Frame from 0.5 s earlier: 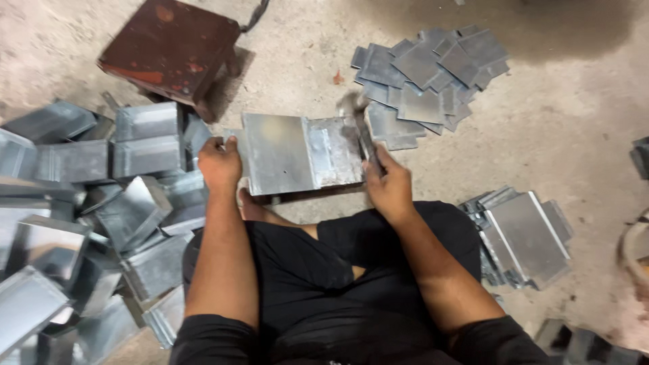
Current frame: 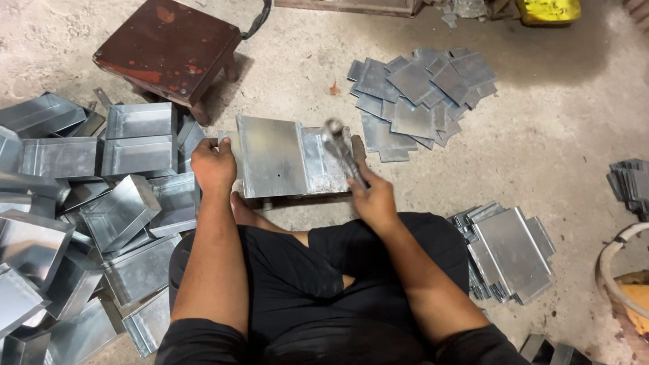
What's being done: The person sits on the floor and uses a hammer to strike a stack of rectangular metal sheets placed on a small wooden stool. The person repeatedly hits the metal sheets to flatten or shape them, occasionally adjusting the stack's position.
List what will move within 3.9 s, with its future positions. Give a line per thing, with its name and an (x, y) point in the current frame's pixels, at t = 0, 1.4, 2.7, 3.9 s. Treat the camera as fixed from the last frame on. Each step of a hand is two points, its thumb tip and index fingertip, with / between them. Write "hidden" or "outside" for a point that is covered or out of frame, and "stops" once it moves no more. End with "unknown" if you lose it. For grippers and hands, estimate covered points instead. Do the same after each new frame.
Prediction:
metal hammer: (344, 154) (365, 150) (347, 172) (337, 167)
notched silver metal sheet: (274, 156) (273, 155) (270, 151) (314, 158)
left hand: (227, 139)/(220, 145) (224, 139)/(219, 145) (218, 136)/(215, 143) (276, 175)/(268, 167)
right hand: (351, 179)/(356, 160) (359, 182)/(365, 162) (352, 201)/(355, 187) (338, 191)/(342, 176)

